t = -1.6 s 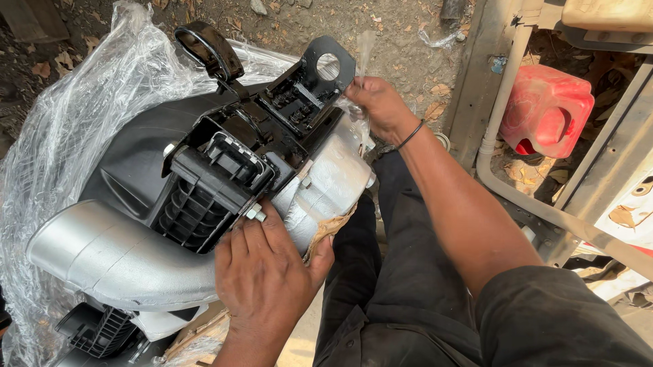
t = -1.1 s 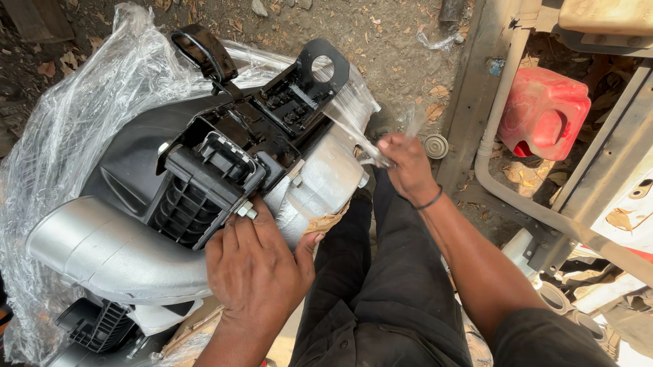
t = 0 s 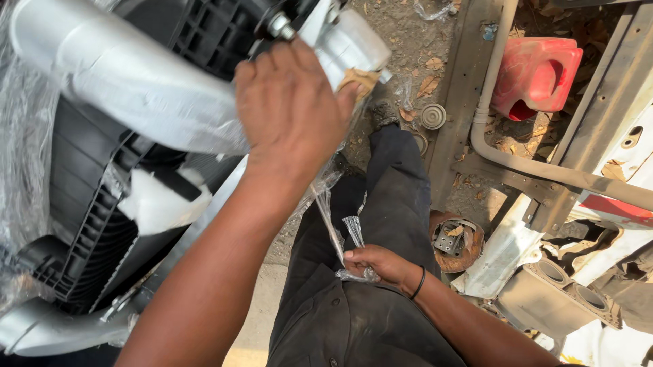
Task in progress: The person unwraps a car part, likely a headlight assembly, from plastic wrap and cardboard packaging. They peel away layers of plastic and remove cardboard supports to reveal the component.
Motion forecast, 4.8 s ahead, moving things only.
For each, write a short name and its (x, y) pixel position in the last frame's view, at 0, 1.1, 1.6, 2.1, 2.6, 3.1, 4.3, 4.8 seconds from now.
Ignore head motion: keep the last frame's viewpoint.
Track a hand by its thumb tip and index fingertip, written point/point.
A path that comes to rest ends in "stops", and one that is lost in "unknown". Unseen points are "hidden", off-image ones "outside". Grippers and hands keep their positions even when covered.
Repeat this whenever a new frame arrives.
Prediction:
clear plastic stretch wrap: (335, 226) (395, 230) (440, 235) (508, 228) (512, 250) (501, 225) (306, 328) (277, 308)
left hand: (356, 91)/(297, 52) (402, 260)/(404, 255) (401, 261)/(403, 259) (473, 255)/(470, 229) (385, 219)/(383, 211) (402, 221)/(397, 207) outside (325, 348)/outside
right hand: (347, 255)/(361, 274) (406, 191)/(419, 167) (452, 148)/(444, 166) (436, 194)/(433, 203) (421, 207)/(425, 219) (417, 201)/(419, 202) (506, 74)/(504, 64) (561, 22)/(520, 39)

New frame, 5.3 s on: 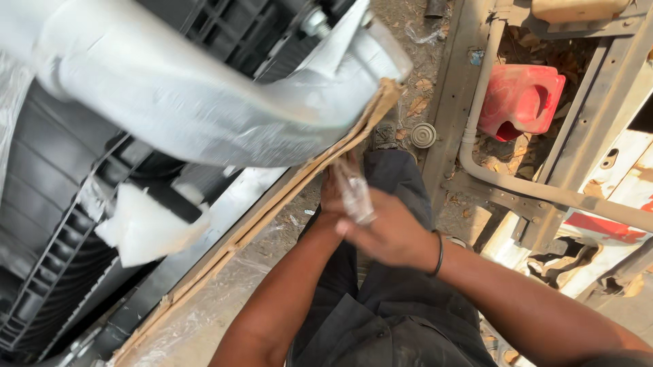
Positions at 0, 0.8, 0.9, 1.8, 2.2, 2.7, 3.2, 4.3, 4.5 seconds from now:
clear plastic stretch wrap: (353, 194) (321, 111) (317, 112) (333, 139) (328, 157) (344, 148) (358, 90) (379, 81) (390, 76)
left hand: (364, 187)/(351, 153) (372, 155)/(363, 145) (372, 151)/(362, 147) (385, 196)/(393, 190) (395, 182)/(394, 172) (431, 205)/(426, 192) (396, 200)/(403, 171) (384, 83)/(376, 81) (392, 75)/(385, 76)
right hand: (342, 227)/(335, 205) (352, 101)/(351, 99) (353, 103)/(347, 97) (380, 105)/(381, 115) (544, 140)/(548, 139) (376, 192)/(369, 196) (427, 118)/(422, 110) (385, 110)/(384, 115) (423, 98)/(427, 100)

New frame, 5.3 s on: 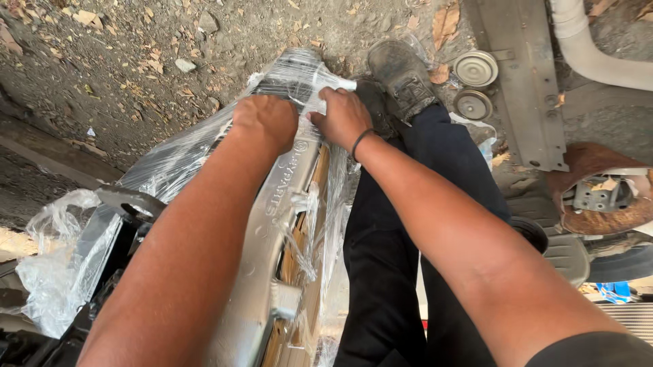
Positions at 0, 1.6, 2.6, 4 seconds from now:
clear plastic stretch wrap: (301, 97) (331, 74) (297, 116) (321, 138)
left hand: (281, 124)/(279, 122) (307, 66)/(334, 17) (332, 85)/(322, 70) (315, 137)/(315, 113)
right hand: (309, 112)/(321, 92) (375, 63)/(378, 76) (432, 134)/(447, 95) (353, 143)/(350, 135)

